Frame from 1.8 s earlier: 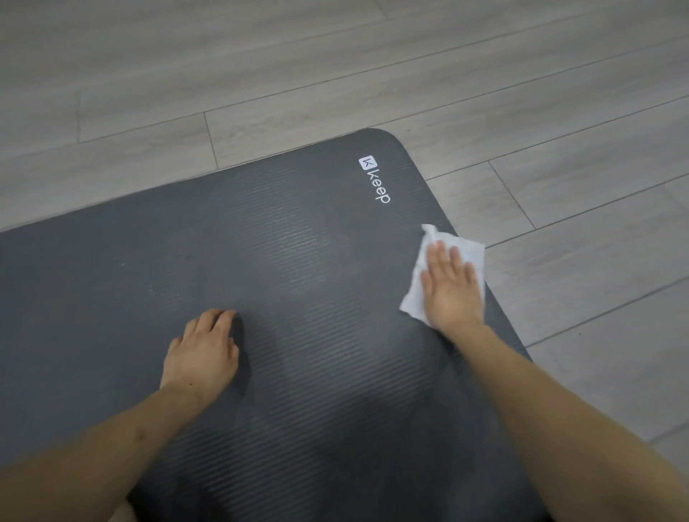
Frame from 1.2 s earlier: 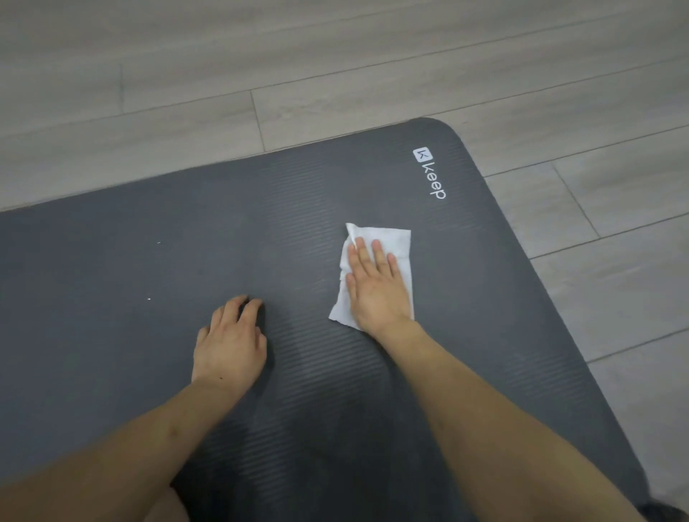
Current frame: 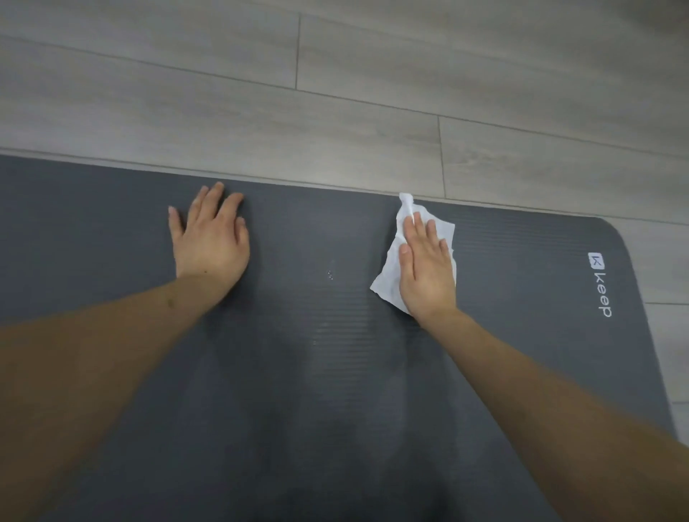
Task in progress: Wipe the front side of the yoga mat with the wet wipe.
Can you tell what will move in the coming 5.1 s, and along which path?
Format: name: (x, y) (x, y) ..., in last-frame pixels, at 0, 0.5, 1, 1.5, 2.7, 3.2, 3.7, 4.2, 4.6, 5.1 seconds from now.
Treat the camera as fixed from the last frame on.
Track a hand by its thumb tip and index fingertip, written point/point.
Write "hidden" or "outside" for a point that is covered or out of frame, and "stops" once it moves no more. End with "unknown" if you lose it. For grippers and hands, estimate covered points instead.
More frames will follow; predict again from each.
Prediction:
white wet wipe: (417, 256) (403, 246) (400, 240) (401, 241) (393, 244) (251, 227) (466, 249) (453, 250) (374, 230) (213, 259)
left hand: (237, 223)/(237, 199) (235, 224)/(231, 195) (233, 224)/(233, 193) (232, 227)/(232, 198) (234, 231)/(233, 196) (180, 244)/(172, 202) (297, 258)/(283, 223) (300, 257)/(294, 230) (150, 242)/(147, 213) (133, 251)/(134, 213)
right hand: (410, 245)/(411, 217) (387, 240)/(393, 213) (386, 238)/(393, 212) (385, 238)/(392, 211) (372, 238)/(381, 209) (222, 224)/(223, 192) (448, 242)/(452, 216) (430, 243)/(437, 214) (346, 227)/(354, 197) (183, 271)/(169, 236)

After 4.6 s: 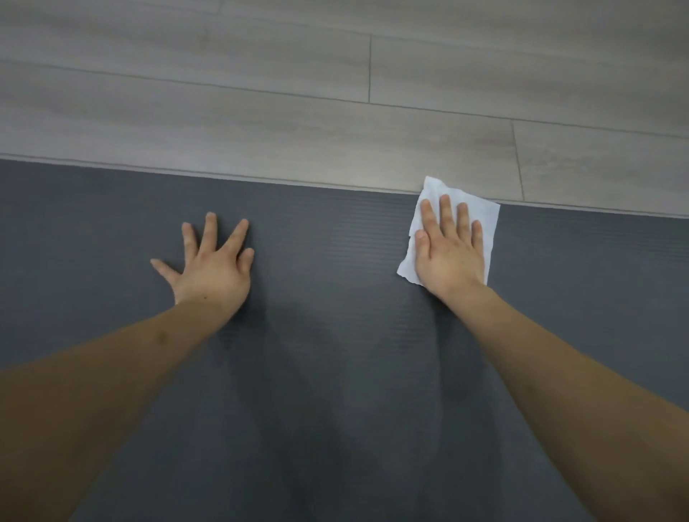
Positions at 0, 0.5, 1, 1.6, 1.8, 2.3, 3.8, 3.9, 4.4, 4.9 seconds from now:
white wet wipe: (452, 235) (300, 262) (412, 265) (588, 328) (541, 320) (360, 271) (508, 361) (463, 347) (289, 367) (325, 455)
left hand: (247, 245)/(243, 220) (231, 254)/(232, 220) (288, 283)/(295, 251) (384, 299)/(381, 268) (329, 301)/(327, 269) (214, 290)/(210, 259) (291, 351)/(288, 315) (258, 352)/(256, 315) (214, 353)/(210, 311) (237, 414)/(229, 366)
right hand: (424, 232)/(430, 202) (274, 272)/(262, 241) (389, 266)/(377, 235) (561, 316)/(574, 286) (512, 311)/(525, 280) (329, 269)/(339, 234) (476, 349)/(493, 314) (431, 338)/(448, 301) (257, 385)/(245, 344) (295, 468)/(282, 420)

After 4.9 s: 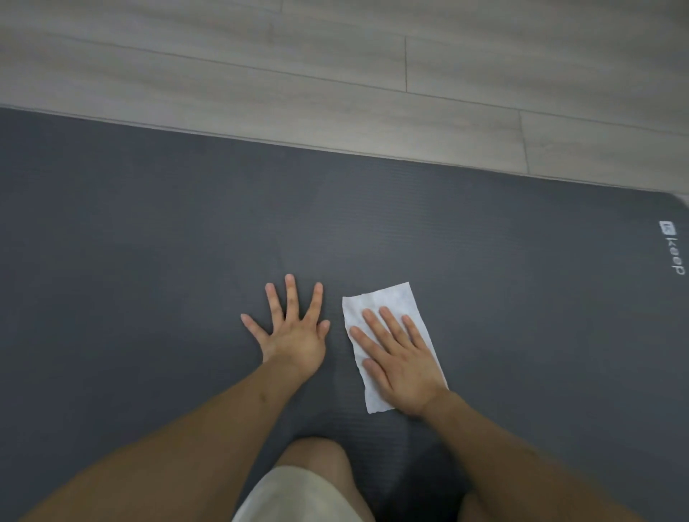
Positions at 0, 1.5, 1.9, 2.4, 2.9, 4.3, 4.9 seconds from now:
white wet wipe: (392, 347) (394, 345) (394, 349) (312, 346) (401, 329) (466, 336) (297, 374)
left hand: (325, 318)/(316, 284) (331, 317)/(320, 283) (325, 323)/(320, 288) (256, 337)/(259, 313) (334, 340)/(334, 310) (324, 362)/(321, 331) (246, 394)/(240, 358)
right hand: (369, 357)/(358, 324) (369, 356)/(361, 318) (370, 357)/(361, 321) (284, 364)/(270, 329) (379, 335)/(370, 303) (440, 332)/(441, 299) (271, 393)/(257, 357)

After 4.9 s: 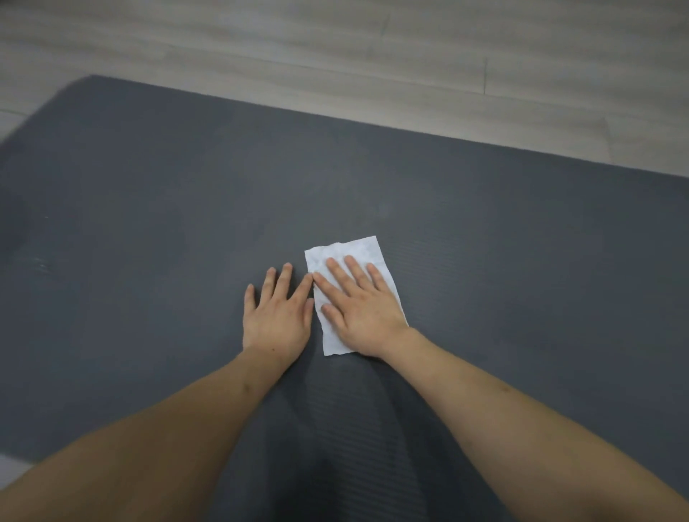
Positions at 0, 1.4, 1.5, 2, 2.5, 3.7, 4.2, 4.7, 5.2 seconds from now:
white wet wipe: (354, 296) (541, 354) (472, 329) (343, 343) (612, 402) (351, 355) (438, 387) (646, 521) (318, 417)
left hand: (307, 297)/(307, 270) (388, 320)/(392, 291) (356, 318)/(360, 289) (279, 330)/(280, 299) (430, 339)/(432, 308) (279, 344)/(283, 312) (349, 355)/(353, 323) (464, 415)/(481, 386) (259, 369)/(272, 335)
right hand: (328, 305)/(320, 273) (502, 343)/(513, 308) (438, 323)/(445, 289) (315, 361)/(302, 327) (576, 390)/(575, 351) (318, 364)/(315, 325) (411, 400)/(400, 360) (597, 494)/(616, 456) (277, 429)/(277, 384)

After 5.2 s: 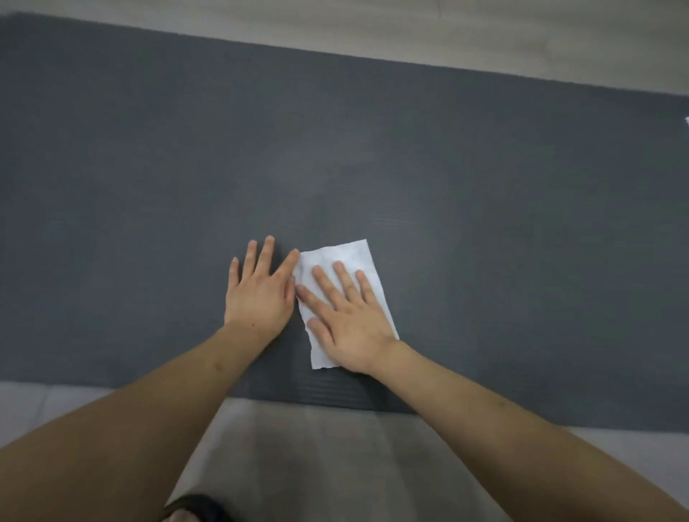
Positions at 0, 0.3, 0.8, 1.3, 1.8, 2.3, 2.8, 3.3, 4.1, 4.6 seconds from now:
white wet wipe: (346, 305) (350, 331) (570, 336) (440, 325) (337, 351) (456, 345) (410, 242) (395, 171) (385, 140) (384, 124)
left hand: (287, 275)/(291, 247) (271, 295)/(272, 266) (397, 293)/(408, 264) (340, 276)/(347, 253) (257, 295)/(259, 268) (369, 269)/(373, 244) (317, 184)/(316, 167) (327, 94)/(328, 86) stops
right hand: (313, 319)/(304, 286) (330, 351)/(312, 320) (540, 329)/(544, 299) (408, 327)/(411, 292) (318, 374)/(295, 346) (435, 363)/(415, 329) (390, 252)/(375, 225) (372, 170)/(367, 148) (379, 141)/(391, 127) (394, 122)/(391, 129)

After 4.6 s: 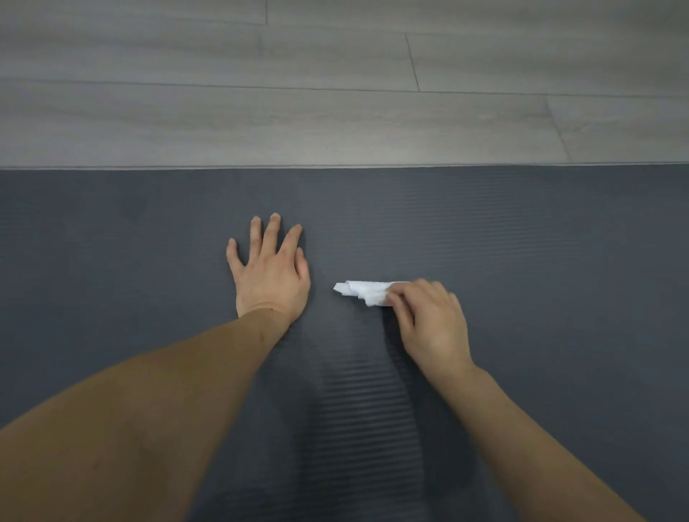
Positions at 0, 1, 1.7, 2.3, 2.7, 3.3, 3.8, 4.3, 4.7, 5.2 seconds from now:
white wet wipe: (382, 293) (389, 299) (390, 270) (401, 330) (400, 327) (408, 302) (339, 220) (539, 204) (362, 228) (534, 227)
right hand: (397, 293)/(393, 298) (374, 275)/(374, 261) (356, 253)/(360, 216) (374, 318)/(377, 287) (370, 315)/(378, 279) (372, 289)/(381, 252) (306, 210)/(304, 182) (519, 183)/(528, 165) (333, 218)/(331, 189) (510, 207)/(515, 185)

